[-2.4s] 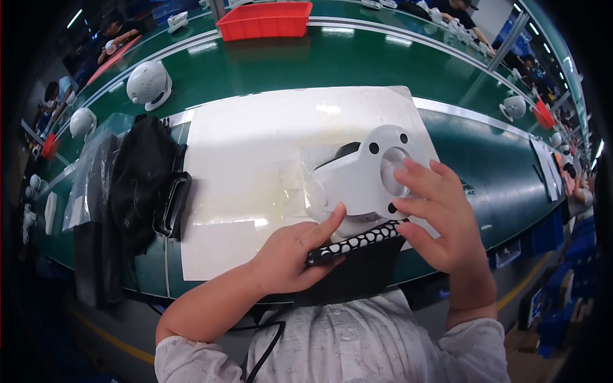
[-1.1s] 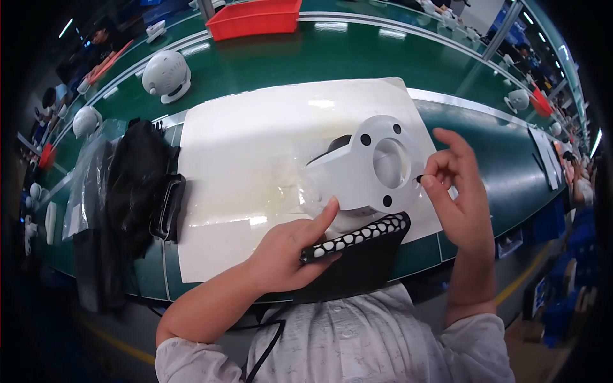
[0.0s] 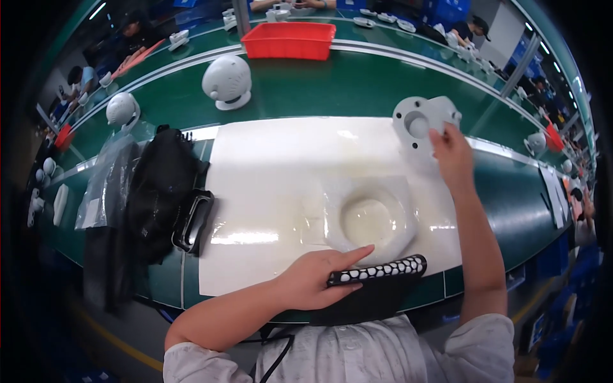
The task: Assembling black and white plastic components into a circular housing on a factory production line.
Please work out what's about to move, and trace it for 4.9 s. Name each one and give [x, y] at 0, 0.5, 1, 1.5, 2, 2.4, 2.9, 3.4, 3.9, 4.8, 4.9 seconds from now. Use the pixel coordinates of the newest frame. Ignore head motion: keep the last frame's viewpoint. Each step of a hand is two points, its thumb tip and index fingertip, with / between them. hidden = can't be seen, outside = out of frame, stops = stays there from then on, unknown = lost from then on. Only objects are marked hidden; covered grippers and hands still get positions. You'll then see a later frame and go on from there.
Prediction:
white plastic fan housing: [426, 123] [476, 137] stops
white plastic fan housing: [227, 80] [227, 80] [219, 88] [329, 115] [386, 216] stops
black sheet of adhesive pads: [372, 285] [335, 274] [265, 281] [303, 289] [375, 274] [398, 267] [405, 270] [402, 269] [389, 273] [391, 266] [392, 267]
left hand: [350, 286]/[369, 243] [319, 271]/[334, 247] [260, 278]/[269, 272] [296, 288]/[299, 281] [358, 278]/[359, 273] [388, 266]/[385, 246] [383, 271]/[380, 268] [383, 273]/[378, 270] [372, 275]/[370, 272] [362, 268]/[377, 259] [361, 268]/[377, 259]
right hand: [434, 132]/[430, 130] [340, 94]/[342, 94] [203, 127]/[207, 113] [336, 95]/[327, 100] [441, 218]/[418, 212] [417, 262]/[426, 249] [436, 262]/[445, 250] [427, 264]/[446, 242] [426, 257]/[436, 241] [440, 192]/[451, 140] [435, 203]/[446, 157]

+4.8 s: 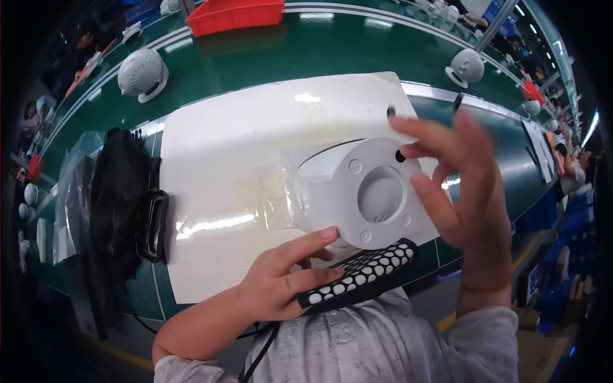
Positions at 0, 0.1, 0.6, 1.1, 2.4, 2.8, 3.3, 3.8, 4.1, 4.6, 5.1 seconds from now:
white plastic fan housing: [360, 191] [360, 191] [360, 191] [360, 191] [360, 191] [360, 191] [360, 191] [360, 191] [360, 191] [390, 73] [343, 11]
black sheet of adhesive pads: [359, 278] [360, 278] [352, 284] [347, 284] [331, 297] [335, 295] [343, 292] [358, 283] [365, 281] [336, 293] [267, 298]
left hand: [319, 281]/[337, 272] [318, 282]/[337, 272] [311, 287]/[331, 276] [307, 284]/[326, 274] [304, 293]/[316, 280] [309, 293]/[319, 279] [312, 293]/[324, 279] [324, 283]/[334, 270] [329, 284]/[339, 268] [301, 292]/[308, 280] [247, 283]/[245, 267]
right hand: [426, 174]/[444, 85] [420, 194]/[439, 116] [363, 183]/[347, 102] [371, 226]/[366, 211] [354, 279]/[355, 256] [349, 310]/[349, 292] [385, 283]/[386, 268] [430, 240]/[433, 211] [446, 220]/[452, 190] [411, 75]/[406, 69] [320, 47]/[322, 46]

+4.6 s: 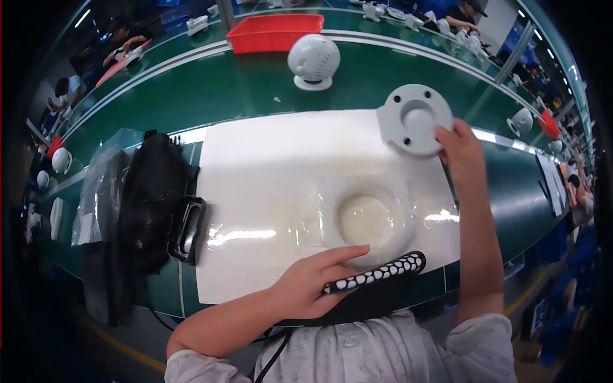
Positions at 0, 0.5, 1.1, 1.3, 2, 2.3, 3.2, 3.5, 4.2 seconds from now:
white plastic fan housing: [416, 120] [379, 59] [450, 132] stops
white plastic fan housing: [313, 61] [313, 61] [325, 56] [347, 56] [382, 201] [380, 218] stops
black sheet of adhesive pads: [372, 287] [327, 285] [305, 287] [313, 293] [358, 292] [368, 288] [371, 288] [367, 292] [364, 293]
left hand: [345, 287]/[353, 277] [311, 276]/[313, 263] [292, 279]/[301, 261] [297, 286]/[305, 268] [337, 295]/[336, 288] [346, 289]/[341, 286] [357, 291]/[352, 287] [356, 297]/[354, 289] [344, 297]/[354, 285]
right hand: [433, 130]/[430, 124] [361, 92]/[362, 90] [293, 89]/[304, 72] [316, 87]/[322, 73] [431, 189]/[416, 186] [426, 257]/[415, 239] [398, 281]/[407, 278] [387, 291]/[399, 289] [403, 268]/[413, 259]

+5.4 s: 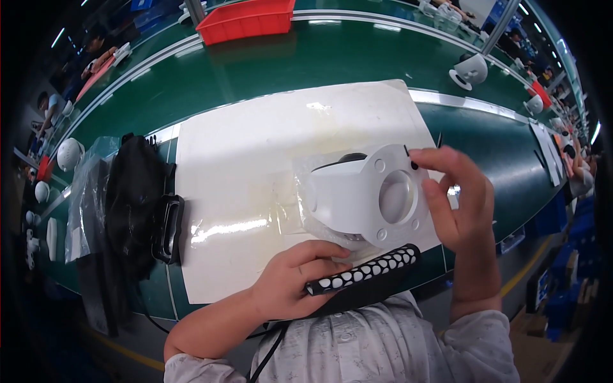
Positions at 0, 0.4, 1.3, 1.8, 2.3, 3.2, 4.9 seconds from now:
black sheet of adhesive pads: [364, 281] [364, 280] [357, 289] [348, 289] [327, 303] [374, 280] [397, 320]
left hand: [333, 289]/[345, 269] [335, 285]/[345, 267] [322, 290]/[340, 277] [319, 287]/[338, 271] [317, 296]/[337, 281] [345, 283]/[359, 269] [368, 321]/[379, 303]
right hand: [432, 180]/[436, 135] [406, 169]/[406, 116] [388, 235]/[397, 231] [383, 268]/[379, 251] [343, 303]/[338, 296] [429, 249]/[434, 230] unknown

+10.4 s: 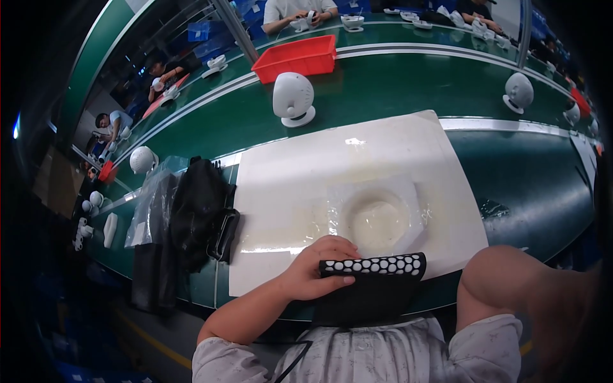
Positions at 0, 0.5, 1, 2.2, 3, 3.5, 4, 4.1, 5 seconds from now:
white plastic fan housing: [293, 99] [293, 99] [293, 99] [333, 140] [374, 221] stops
black sheet of adhesive pads: [369, 282] [369, 280] [362, 272] [307, 281] [341, 277] [349, 273] [337, 272] stops
left hand: [350, 279]/[354, 267] [349, 278]/[355, 264] [341, 271]/[348, 258] [295, 279]/[296, 269] [326, 280]/[322, 276] [335, 277]/[329, 271] [331, 276]/[325, 271] [329, 276]/[326, 272] [322, 275]/[320, 271]

